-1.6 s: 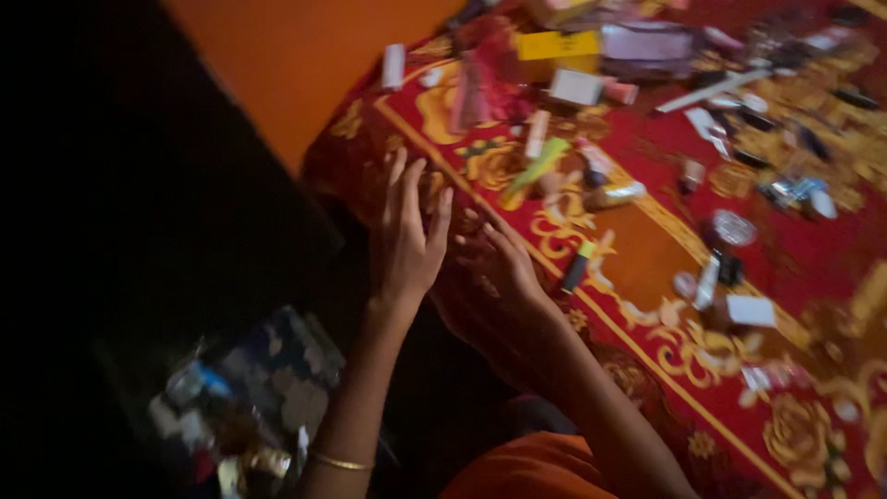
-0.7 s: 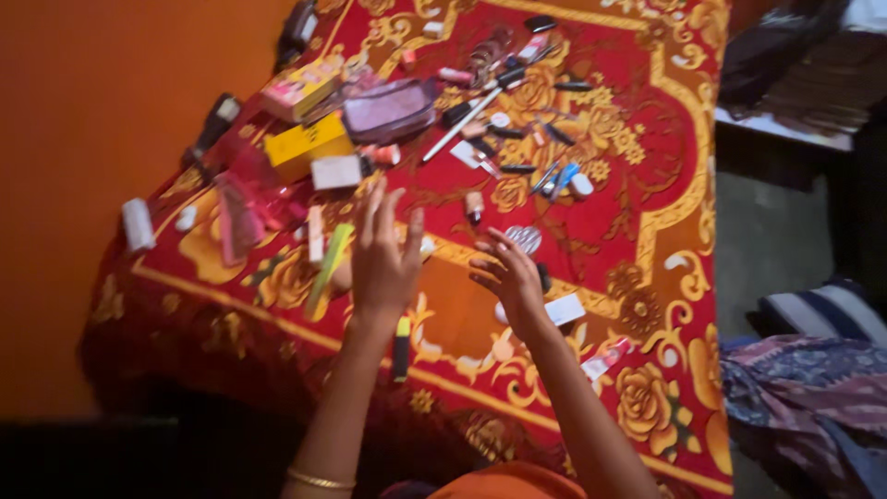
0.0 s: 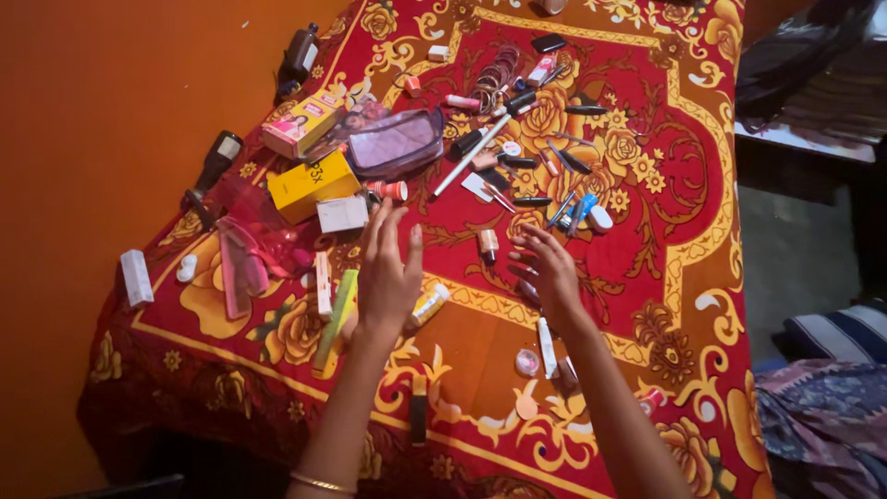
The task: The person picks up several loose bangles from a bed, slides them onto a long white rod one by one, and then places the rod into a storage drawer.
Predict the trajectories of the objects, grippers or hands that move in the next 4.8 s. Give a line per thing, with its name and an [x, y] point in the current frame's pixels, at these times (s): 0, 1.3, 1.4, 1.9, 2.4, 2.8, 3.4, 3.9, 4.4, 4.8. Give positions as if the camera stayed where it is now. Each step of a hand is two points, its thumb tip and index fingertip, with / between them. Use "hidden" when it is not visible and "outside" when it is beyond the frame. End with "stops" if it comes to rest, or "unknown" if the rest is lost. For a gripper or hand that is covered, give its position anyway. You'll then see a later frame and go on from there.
purple zip pouch: [396, 143] [411, 130] [420, 138] [448, 145] [460, 143] [480, 150] [484, 154] [486, 161] [487, 149] [487, 149]
smaller eyeshadow palette: [360, 114] [360, 114] [360, 114] [360, 114] [360, 114] [360, 114] [393, 91] [401, 89] [420, 46] [423, 82]
larger eyeshadow palette: [327, 144] [327, 144] [327, 144] [327, 144] [327, 144] [327, 144] [327, 144] [327, 144] [327, 144] [382, 154]
left hand: [416, 230]/[402, 208] [408, 172]/[402, 150] [413, 177]/[409, 155] [438, 181]/[438, 169] [396, 132]/[391, 123] [399, 144]/[382, 136] [398, 138]/[385, 129] [402, 142]/[393, 131] [411, 115]/[414, 103] [387, 137]/[391, 138]
right hand: [536, 238]/[524, 225] [446, 165]/[454, 161] [444, 158]/[449, 161] [474, 179]/[487, 173] [445, 123]/[450, 105] [418, 135]/[422, 137] [421, 136]/[428, 142] [422, 137]/[427, 141] [450, 102]/[435, 104] [458, 126]/[450, 129]

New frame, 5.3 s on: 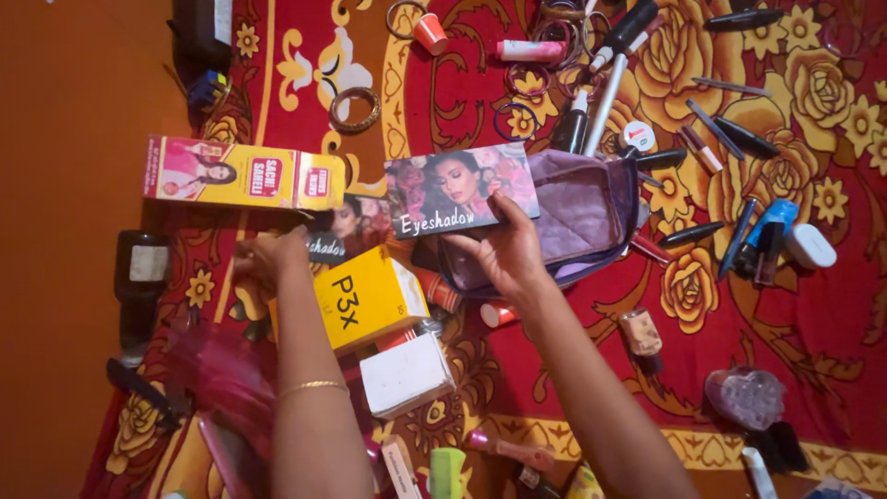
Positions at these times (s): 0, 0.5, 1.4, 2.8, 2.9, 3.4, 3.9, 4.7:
smaller eyeshadow palette: [462, 190] [509, 240] outside outside outside outside outside outside
larger eyeshadow palette: [340, 230] [371, 181] [422, 288] [415, 359] [402, 355] [427, 390] [407, 363] [387, 350]
yellow and pink Sachi Saheli box: [244, 175] [228, 198] stops
left hand: [304, 232]/[251, 251] [328, 228]/[319, 219] outside outside outside outside outside outside
right hand: [499, 194]/[482, 192] [558, 267]/[538, 261] outside outside outside outside outside outside

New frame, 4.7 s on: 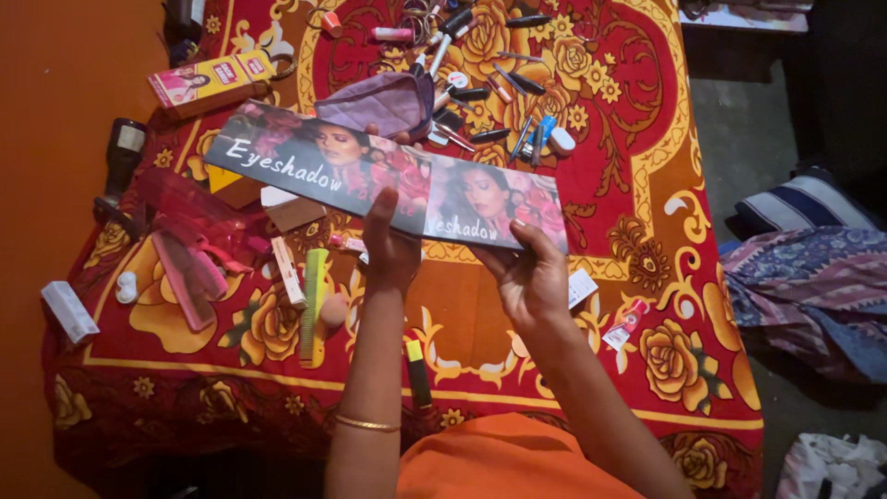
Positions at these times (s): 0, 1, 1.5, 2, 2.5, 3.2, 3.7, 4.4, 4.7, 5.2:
smaller eyeshadow palette: [493, 205] [480, 226] [451, 212] [423, 198] [385, 195] outside outside hidden hidden hidden
larger eyeshadow palette: [322, 166] [395, 177] [390, 178] [420, 198] [385, 195] outside outside hidden hidden hidden
left hand: [386, 198]/[392, 161] [456, 213]/[441, 171] [449, 209]/[439, 186] [369, 209]/[349, 182] [356, 218]/[316, 180] [69, 446]/outside outside outside outside outside
right hand: [521, 226]/[511, 218] [527, 174]/[448, 176] [466, 192]/[438, 184] [483, 206]/[498, 167] [459, 196]/[480, 155] [190, 315]/[170, 297] outside outside outside outside

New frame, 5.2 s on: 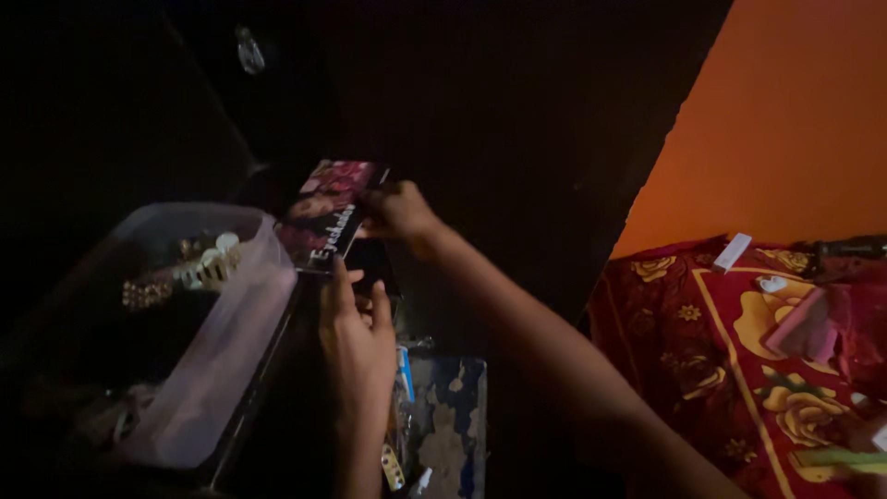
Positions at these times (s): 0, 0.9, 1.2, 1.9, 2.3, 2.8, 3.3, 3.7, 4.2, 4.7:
smaller eyeshadow palette: [330, 213] [277, 190] [251, 193] [186, 217] hidden hidden hidden hidden hidden hidden
larger eyeshadow palette: [330, 213] [277, 190] [251, 193] [186, 217] hidden hidden hidden hidden hidden hidden
left hand: [381, 285]/[333, 250] [362, 289]/[304, 254] [362, 307]/[288, 256] [482, 291]/[444, 232] [776, 410]/[769, 338] outside outside unknown
right hand: [359, 220]/[356, 201] [345, 244]/[315, 191] [296, 249]/[286, 190] [501, 308]/[484, 275] [835, 489]/[814, 441] outside outside unknown

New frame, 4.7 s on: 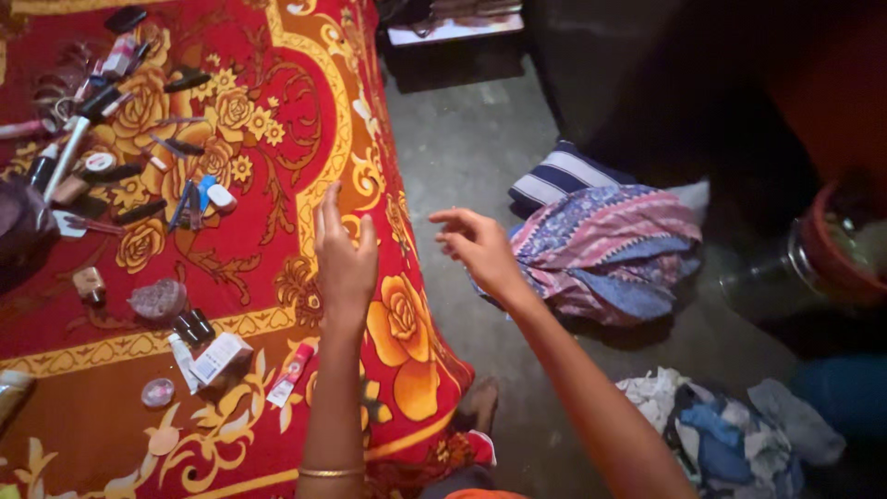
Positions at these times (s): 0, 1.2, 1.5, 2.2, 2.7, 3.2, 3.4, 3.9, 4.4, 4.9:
black compact case: [125, 19] [125, 19] [125, 19] [125, 19] [230, 70] [236, 79] [234, 75] [246, 78] [223, 36] outside
left hand: [366, 212]/[334, 175] [297, 41]/[264, 25] outside outside outside [192, 11]/[162, 5] [194, 14]/[162, 7] [190, 18]/[158, 13] [194, 10]/[172, 21] outside
right hand: [450, 237]/[433, 221] [383, 26]/[366, 22] outside outside [231, 46]/[201, 18] [242, 58]/[229, 44] [240, 57]/[223, 34] [240, 62]/[238, 43] outside outside

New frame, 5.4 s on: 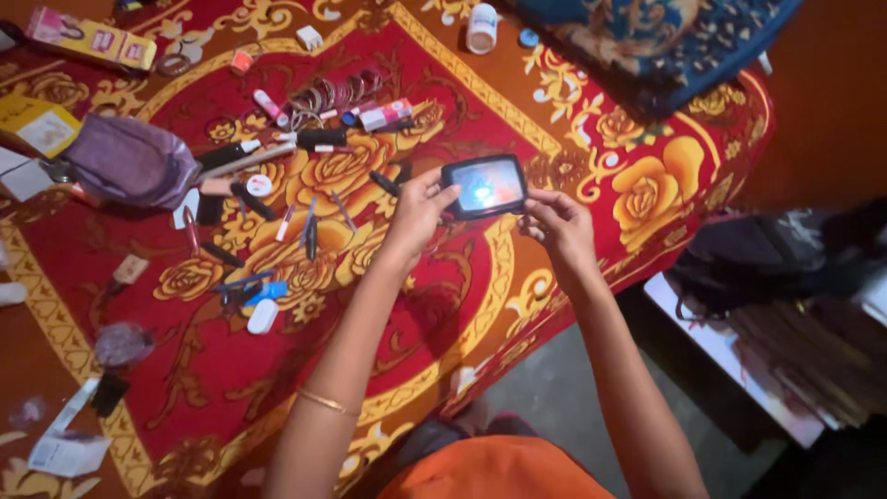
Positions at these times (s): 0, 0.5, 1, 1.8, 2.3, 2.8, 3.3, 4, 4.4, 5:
black compact case: [484, 187] [441, 296] [285, 462] outside outside outside outside outside outside outside
left hand: [456, 191]/[462, 178] [410, 286]/[421, 273] [254, 436]/[272, 415] outside outside outside outside outside unknown
right hand: [532, 206]/[527, 196] [482, 337]/[486, 326] outside/[330, 496] outside outside outside outside outside outside outside

